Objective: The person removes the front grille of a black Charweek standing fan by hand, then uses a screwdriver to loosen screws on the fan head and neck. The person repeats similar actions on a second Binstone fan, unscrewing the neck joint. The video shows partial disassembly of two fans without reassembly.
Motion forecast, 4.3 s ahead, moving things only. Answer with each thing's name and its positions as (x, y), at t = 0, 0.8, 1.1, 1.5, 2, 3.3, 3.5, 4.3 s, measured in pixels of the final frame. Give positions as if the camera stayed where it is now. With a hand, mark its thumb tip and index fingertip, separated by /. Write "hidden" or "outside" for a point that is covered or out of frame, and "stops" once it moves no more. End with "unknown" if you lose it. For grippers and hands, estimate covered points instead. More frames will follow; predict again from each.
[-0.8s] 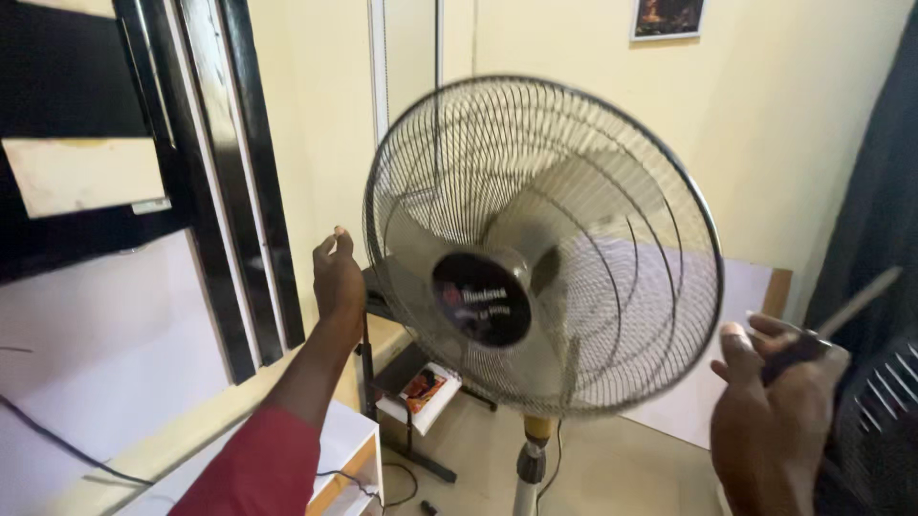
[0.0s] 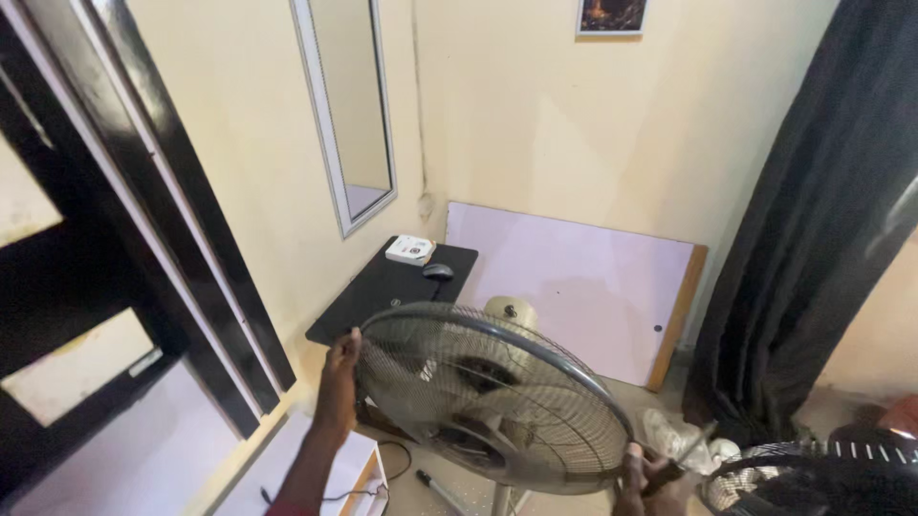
black-handled screwdriver: (676, 464) (699, 471) (673, 447) (669, 447) (665, 505) (673, 502) (681, 500) (677, 436)
grey and cream standing fan: (491, 398) (492, 387) (487, 385) (483, 388) (502, 394) (505, 413) (503, 411) (486, 399)
left hand: (353, 332)/(362, 331) (368, 332)/(377, 317) (381, 325)/(401, 310) (376, 322)/(396, 313) (366, 347)/(387, 342) (381, 344)/(390, 357) (375, 334)/(393, 354) (352, 376)/(366, 383)
right hand: (637, 419)/(657, 430) (649, 442)/(665, 443) (639, 422)/(650, 441) (640, 421)/(645, 437) (651, 473)/(654, 478) (669, 475)/(655, 482) (667, 466)/(669, 486) (646, 438)/(656, 449)

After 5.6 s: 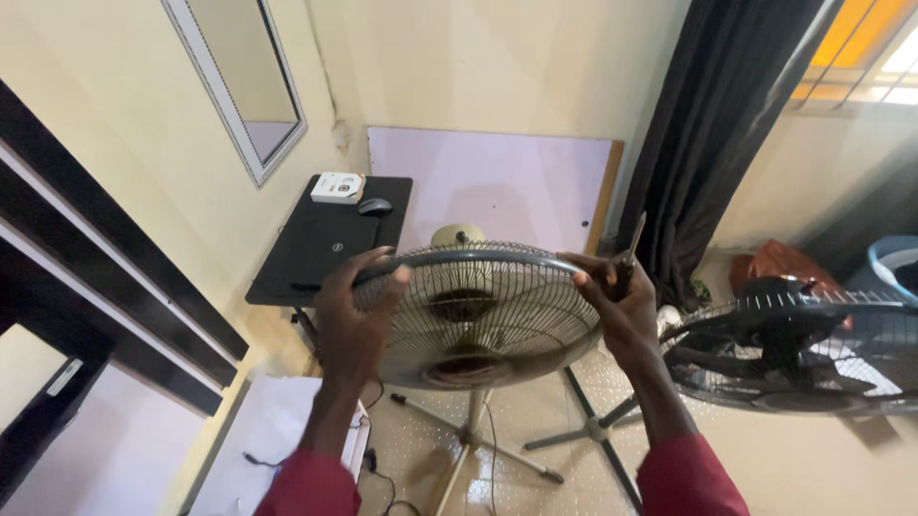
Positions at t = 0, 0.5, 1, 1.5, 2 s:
left hand: (400, 277)/(382, 257) (422, 262)/(398, 262) (441, 262)/(407, 253) (505, 256)/(475, 247) (507, 253)/(472, 254)

